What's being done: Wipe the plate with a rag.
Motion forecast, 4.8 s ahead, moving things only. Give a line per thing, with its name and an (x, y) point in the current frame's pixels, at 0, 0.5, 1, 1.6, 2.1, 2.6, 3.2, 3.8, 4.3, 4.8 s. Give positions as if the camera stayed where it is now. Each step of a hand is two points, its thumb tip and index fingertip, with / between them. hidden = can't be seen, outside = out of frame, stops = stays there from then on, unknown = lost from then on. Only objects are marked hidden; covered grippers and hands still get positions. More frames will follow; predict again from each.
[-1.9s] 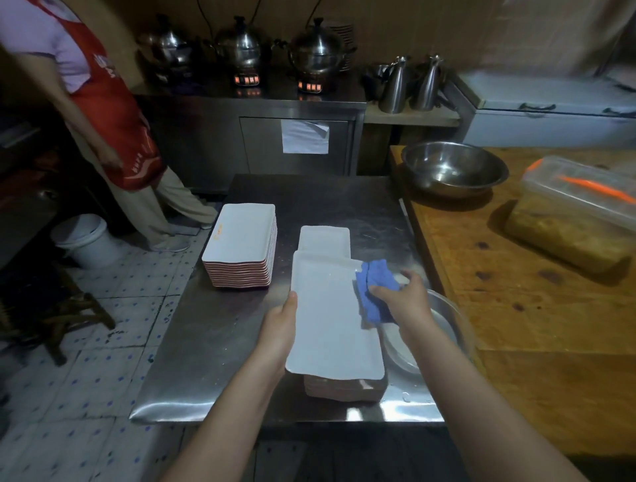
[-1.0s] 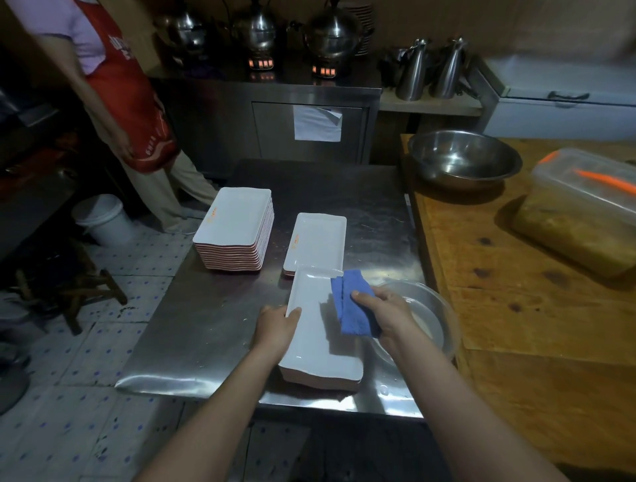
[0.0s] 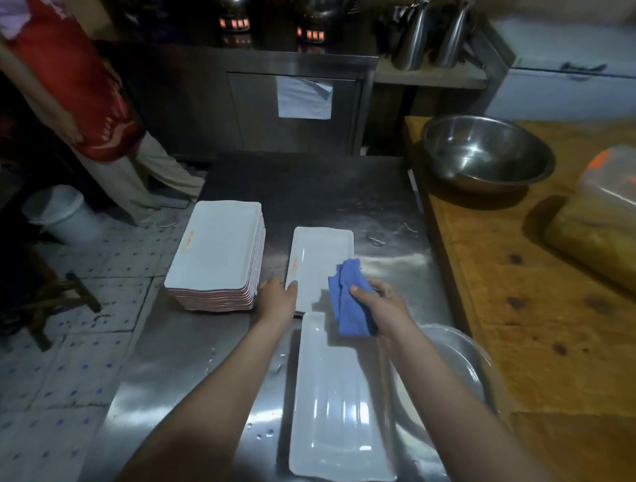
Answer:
blue rag: (351, 298) (344, 278) (355, 272) (382, 258) (486, 316) (533, 338) (537, 342) (418, 312) (306, 302) (249, 315)
white rectangular plate: (320, 266) (318, 269) (314, 257) (332, 255) (392, 294) (459, 292) (475, 298) (397, 308) (308, 296) (279, 317)
left hand: (292, 282)/(289, 290) (297, 273)/(288, 275) (282, 254)/(281, 258) (301, 245)/(301, 260) (345, 279)/(338, 283) (414, 282)/(403, 284) (433, 290)/(420, 287) (360, 291)/(375, 297) (267, 279)/(287, 284) (220, 289)/(243, 288)
right hand: (349, 286)/(355, 283) (343, 266)/(349, 266) (358, 257)/(360, 260) (387, 237)/(394, 232) (496, 295)/(495, 291) (539, 318)/(546, 318) (546, 322)/(550, 317) (421, 291)/(429, 283) (309, 288)/(316, 282) (246, 310)/(244, 272)

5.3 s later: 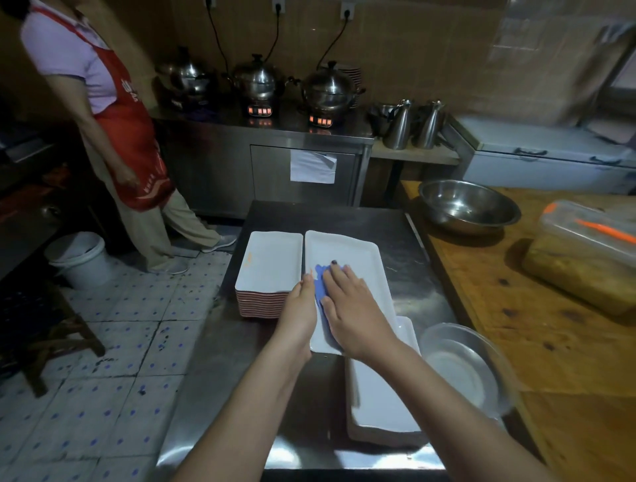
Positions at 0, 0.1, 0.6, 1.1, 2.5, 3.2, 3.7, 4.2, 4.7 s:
blue rag: (322, 290) (321, 271) (339, 277) (362, 267) (360, 258) (336, 293) (365, 294) (341, 289) (338, 290)
white rectangular plate: (348, 291) (357, 296) (352, 298) (352, 307) (369, 338) (355, 303) (351, 298) (362, 309) (355, 307)
left hand: (307, 271)/(325, 272) (313, 273)/(328, 272) (312, 273)/(327, 271) (312, 279)/(330, 291) (330, 302)/(348, 310) (311, 283)/(334, 287) (312, 277)/(329, 280) (317, 285)/(336, 290) (314, 284)/(332, 289)
right hand: (324, 293)/(324, 265) (323, 277)/(322, 252) (337, 283)/(343, 258) (361, 270)/(370, 251) (355, 264)/(358, 245) (316, 313)/(320, 276) (364, 307)/(369, 273) (331, 300)/(330, 275) (336, 300)/(330, 282)

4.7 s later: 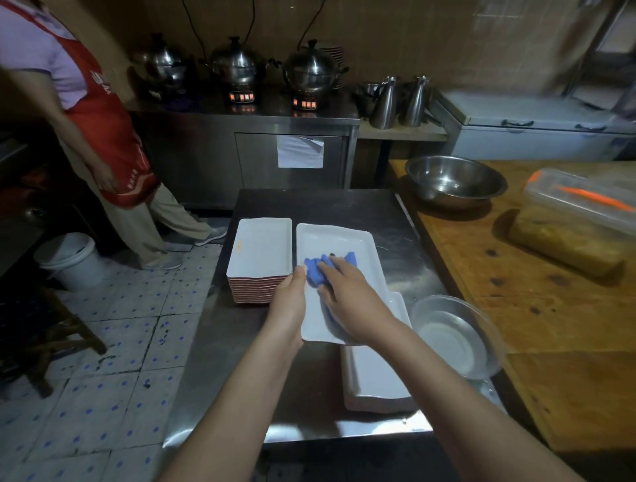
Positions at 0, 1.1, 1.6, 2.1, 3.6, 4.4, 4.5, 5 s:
blue rag: (326, 268) (402, 327) (405, 329) (416, 321) (465, 312) (474, 303) (474, 300) (476, 295)
white rectangular plate: (342, 283) (372, 342) (375, 346) (378, 345) (374, 351) stops
left hand: (301, 264)/(319, 268) (342, 318)/(351, 334) (344, 333)/(342, 344) (352, 337)/(341, 336) (423, 282)/(432, 274) (417, 282)/(423, 275) (418, 282)/(422, 276) (418, 287)/(423, 282)
right hand: (324, 278)/(317, 261) (400, 328)/(402, 321) (398, 319)/(402, 311) (414, 308)/(415, 302) (471, 294)/(456, 299) (457, 301)/(462, 285) (453, 294)/(459, 284) (463, 288)/(464, 301)

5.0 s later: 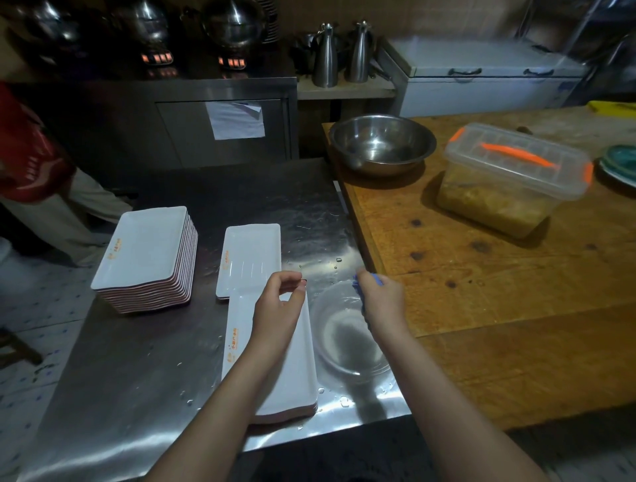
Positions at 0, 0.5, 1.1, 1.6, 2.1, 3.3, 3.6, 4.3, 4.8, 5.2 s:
blue rag: (370, 283) (373, 276) (362, 282) (319, 264) (274, 244) (274, 236) (255, 221) (268, 300) (279, 318) (222, 331)
white rectangular plate: (249, 259) (249, 259) (249, 259) (249, 259) (249, 259) (243, 241) (237, 232) (246, 302) (268, 315) (261, 316)
left hand: (301, 283)/(303, 278) (298, 285)/(301, 277) (299, 274)/(298, 266) (255, 266)/(254, 257) (222, 249)/(228, 252) (215, 229)/(216, 231) (204, 221)/(205, 222) (203, 284)/(224, 285) (215, 297)/(239, 289) (186, 294)/(223, 288)
right hand: (359, 276)/(355, 292) (366, 266)/(361, 283) (355, 272)/(348, 268) (314, 249)/(309, 255) (276, 234)/(262, 233) (270, 231)/(272, 229) (250, 212)/(255, 207) (257, 290)/(271, 250) (279, 298)/(276, 269) (205, 321)/(194, 275)

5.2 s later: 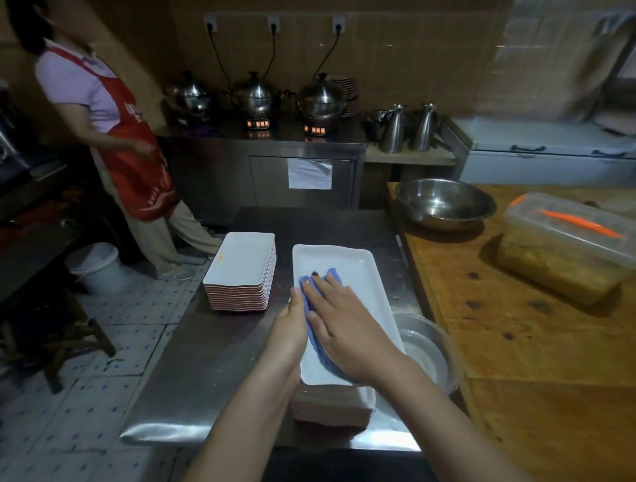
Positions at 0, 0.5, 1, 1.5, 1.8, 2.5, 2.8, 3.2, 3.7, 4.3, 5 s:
blue rag: (317, 316) (322, 310) (351, 273) (337, 274) (357, 270) (354, 305) (331, 323) (346, 308) (340, 304) (332, 311) (332, 312)
white rectangular plate: (343, 314) (334, 308) (341, 307) (355, 318) (354, 315) (334, 306) (338, 311) (331, 319) (335, 319) (315, 322) (325, 319)
left hand: (297, 283)/(318, 287) (284, 278)/(308, 295) (299, 281)/(320, 294) (310, 290)/(328, 298) (311, 290)/(332, 300) (293, 282)/(317, 292) (296, 284)/(319, 298) (292, 292)/(313, 308) (293, 294)/(315, 308) (275, 296)/(295, 309) (283, 292)/(305, 306)
right hand: (309, 304)/(302, 272) (318, 309)/(317, 276) (352, 267)/(354, 243) (335, 273)/(335, 248) (352, 277)/(359, 249) (351, 304)/(359, 269) (321, 338)/(324, 297) (346, 310)/(350, 281) (334, 315)/(340, 284) (331, 319)/(336, 293) (330, 324)/(331, 295)

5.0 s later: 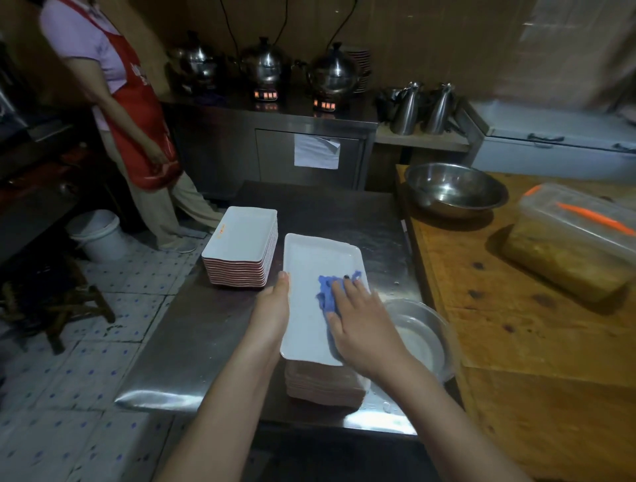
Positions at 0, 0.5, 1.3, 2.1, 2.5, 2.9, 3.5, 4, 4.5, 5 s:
blue rag: (332, 293) (332, 296) (365, 285) (369, 312) (359, 311) (346, 278) (339, 266) (370, 251) (402, 252) (360, 263)
white rectangular plate: (324, 300) (328, 301) (329, 316) (325, 329) (328, 337) (332, 350) stops
white rectangular plate: (323, 254) (323, 254) (323, 254) (323, 254) (323, 254) (323, 254) (321, 254) (322, 226) (351, 221) (352, 247)
left hand: (283, 270)/(305, 286) (289, 273)/(311, 289) (290, 283)/(311, 302) (298, 309)/(303, 322) (305, 313)/(303, 327) (297, 261)/(301, 271) (304, 261)/(299, 263) (303, 230)/(301, 236) (324, 224)/(328, 231) (323, 234)/(328, 241)
right hand: (329, 305)/(332, 276) (331, 307)/(331, 277) (368, 293)/(370, 277) (367, 311)/(370, 292) (351, 307)/(361, 291) (338, 264)/(351, 260) (340, 254)/(343, 253) (372, 235)/(378, 231) (406, 233)/(410, 230) (363, 249)/(358, 237)

